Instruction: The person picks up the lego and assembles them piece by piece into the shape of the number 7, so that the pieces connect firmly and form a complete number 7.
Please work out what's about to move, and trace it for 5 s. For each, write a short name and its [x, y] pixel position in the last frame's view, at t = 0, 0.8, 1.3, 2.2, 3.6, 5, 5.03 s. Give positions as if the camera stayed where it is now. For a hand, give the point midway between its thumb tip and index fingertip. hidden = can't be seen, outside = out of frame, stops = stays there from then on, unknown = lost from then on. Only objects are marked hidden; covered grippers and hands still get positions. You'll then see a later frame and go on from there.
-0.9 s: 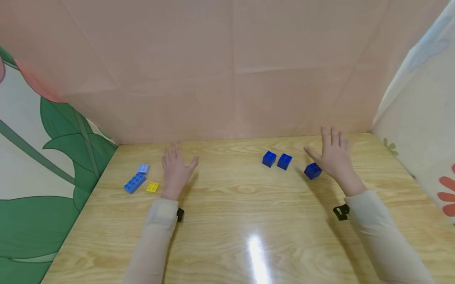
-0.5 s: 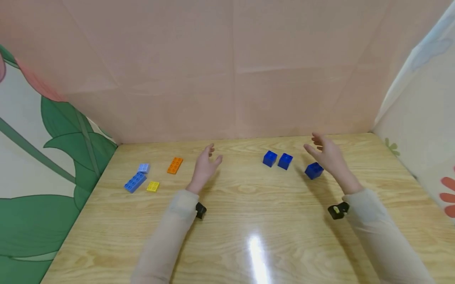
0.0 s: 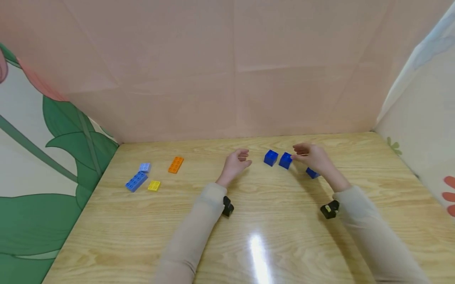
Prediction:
dark blue square brick: [271, 158] [273, 159] [275, 161] [267, 166] [246, 170] stops
dark blue square brick: [286, 160] [287, 161] [286, 162] [284, 161] [252, 156] [246, 162] [246, 162]
left hand: [259, 156] [276, 160] [280, 160] [274, 164] [252, 167] [252, 157] [252, 157]
right hand: [301, 151] [297, 158] [296, 159] [294, 159] [263, 154] [256, 158] [256, 158]

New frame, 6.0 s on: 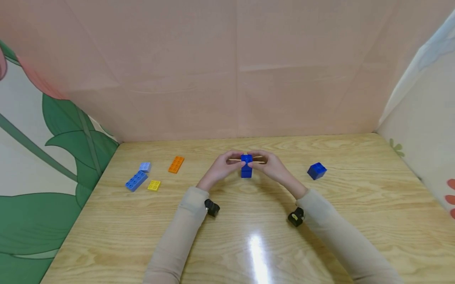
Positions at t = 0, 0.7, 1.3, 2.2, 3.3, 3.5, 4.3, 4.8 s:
right hand: [257, 158] [257, 159] [257, 158] [256, 159] [256, 158] [257, 158] [304, 148] [327, 158]

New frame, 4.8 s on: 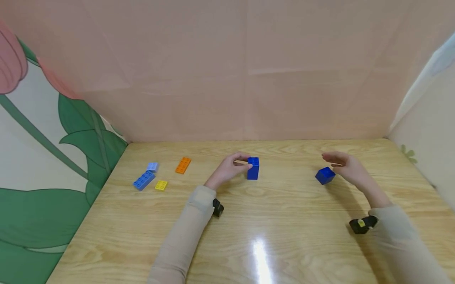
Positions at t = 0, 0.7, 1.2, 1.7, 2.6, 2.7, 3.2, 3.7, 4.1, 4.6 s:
dark blue square brick: [325, 175] [322, 175] [309, 158] [282, 150] [255, 155] stops
left hand: [260, 162] [260, 161] [260, 161] [260, 161] [258, 158] [256, 154] [260, 149] stops
right hand: [336, 162] [330, 174] [319, 155] [293, 149] [265, 153] stops

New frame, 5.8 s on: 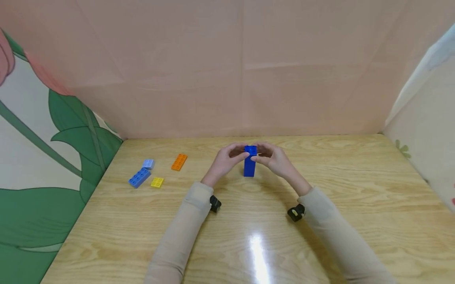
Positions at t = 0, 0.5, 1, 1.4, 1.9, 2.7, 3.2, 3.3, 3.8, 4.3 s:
orange flat plate: [179, 162] [179, 162] [179, 162] [179, 162] [180, 161] [183, 161] [199, 153] [202, 150] [225, 150] [238, 150]
left hand: [257, 148] [254, 150] [206, 147] [187, 155] [187, 161] [190, 163] [206, 154] [210, 152] [235, 151] [247, 152]

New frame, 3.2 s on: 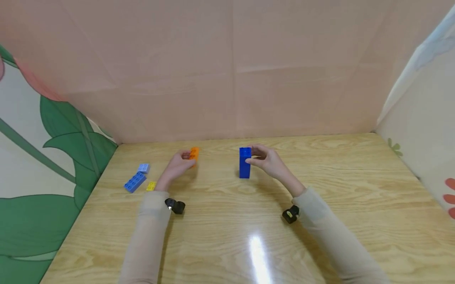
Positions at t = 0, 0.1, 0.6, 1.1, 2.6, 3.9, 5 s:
orange flat plate: [194, 155] [197, 153] [219, 152] [232, 153] [240, 150] stops
left hand: [201, 157] [205, 155] [230, 153] [242, 154] [250, 153] [244, 155] [216, 152]

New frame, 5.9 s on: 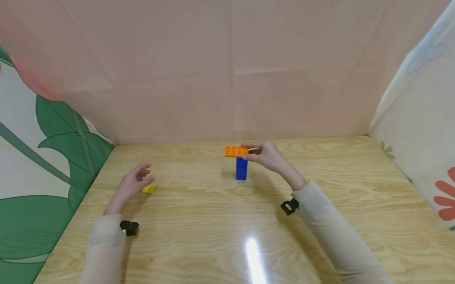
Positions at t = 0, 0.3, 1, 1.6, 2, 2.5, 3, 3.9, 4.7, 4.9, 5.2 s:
small yellow square plate: [149, 189] [149, 189] [152, 188] [159, 182] [173, 170] [198, 162] [211, 154] [219, 153] stops
left hand: [160, 171] [160, 179] [163, 188] [170, 181] [184, 170] [207, 162] [221, 155] [229, 152] [208, 154] [191, 158] [165, 162]
right hand: [251, 152] [250, 152] [251, 152] [251, 151] [251, 151] [251, 150] [244, 145] [232, 153] stops

